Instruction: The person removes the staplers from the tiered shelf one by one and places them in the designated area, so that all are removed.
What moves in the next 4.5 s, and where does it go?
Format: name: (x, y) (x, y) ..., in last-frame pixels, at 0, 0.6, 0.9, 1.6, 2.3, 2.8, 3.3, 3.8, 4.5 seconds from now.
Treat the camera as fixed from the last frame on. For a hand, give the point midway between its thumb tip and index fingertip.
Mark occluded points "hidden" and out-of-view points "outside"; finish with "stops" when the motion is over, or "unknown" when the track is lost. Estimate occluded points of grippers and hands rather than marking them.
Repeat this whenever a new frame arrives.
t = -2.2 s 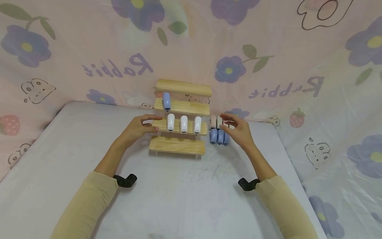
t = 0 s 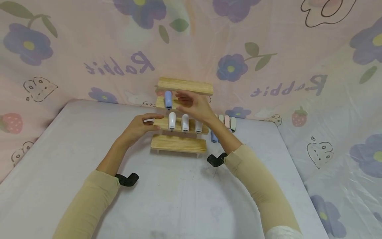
blue mini stapler: (168, 100) (168, 99) (167, 98) (172, 98) (186, 99) (198, 101) (205, 102) (212, 104) (224, 110)
right hand: (177, 99) (168, 100) (167, 98) (171, 99) (186, 99) (197, 100) (206, 102) (214, 103) (225, 110)

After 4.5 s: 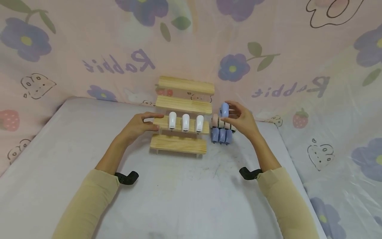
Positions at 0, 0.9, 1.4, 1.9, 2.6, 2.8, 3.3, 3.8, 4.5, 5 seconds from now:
blue mini stapler: (224, 110) (235, 124) (236, 129) (236, 135) stops
right hand: (226, 111) (236, 124) (238, 129) (238, 135) (237, 138) (237, 138) (239, 133) (234, 130) (220, 127) (211, 125)

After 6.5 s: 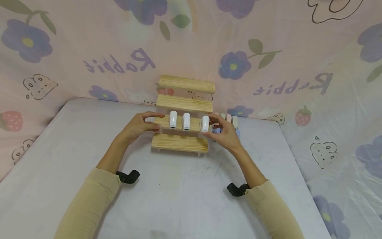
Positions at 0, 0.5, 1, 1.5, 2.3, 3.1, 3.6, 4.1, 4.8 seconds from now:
white mini stapler: (205, 124) (214, 126) (219, 134) (221, 142) (221, 146) (221, 147) stops
right hand: (207, 124) (216, 127) (222, 134) (224, 144) (224, 147) (227, 143) (224, 135) (215, 128) (200, 123)

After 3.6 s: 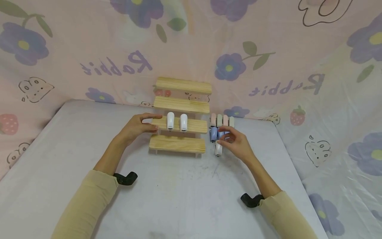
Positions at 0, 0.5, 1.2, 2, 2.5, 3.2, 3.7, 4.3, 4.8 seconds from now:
white mini stapler: (183, 122) (183, 122) (183, 122) (183, 122) (184, 122) (191, 124) (200, 126) (211, 129) (220, 132)
right hand: (221, 136) (211, 128) (197, 123) (185, 122) (184, 122) (191, 124) (201, 125) (213, 128) (222, 132)

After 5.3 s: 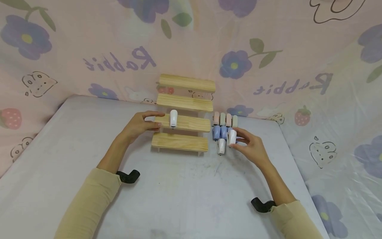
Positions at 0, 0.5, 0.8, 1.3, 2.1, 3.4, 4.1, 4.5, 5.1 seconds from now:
white mini stapler: (232, 137) (230, 145) (229, 146) (228, 147) (233, 147) stops
right hand: (234, 137) (232, 144) (231, 146) (230, 147) (233, 144) (210, 126) (189, 122) (180, 119) (171, 118)

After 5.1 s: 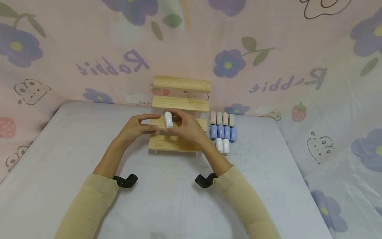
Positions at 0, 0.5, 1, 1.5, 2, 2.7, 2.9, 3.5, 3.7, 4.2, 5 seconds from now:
white mini stapler: (168, 119) (173, 120) (181, 121) (188, 121) (199, 123) (214, 127) (218, 129) (226, 133) (228, 134) (234, 138) (233, 145)
right hand: (166, 120) (172, 119) (181, 120) (188, 120) (200, 122) (215, 127) (219, 128) (228, 133) (230, 134) (235, 138) (234, 145)

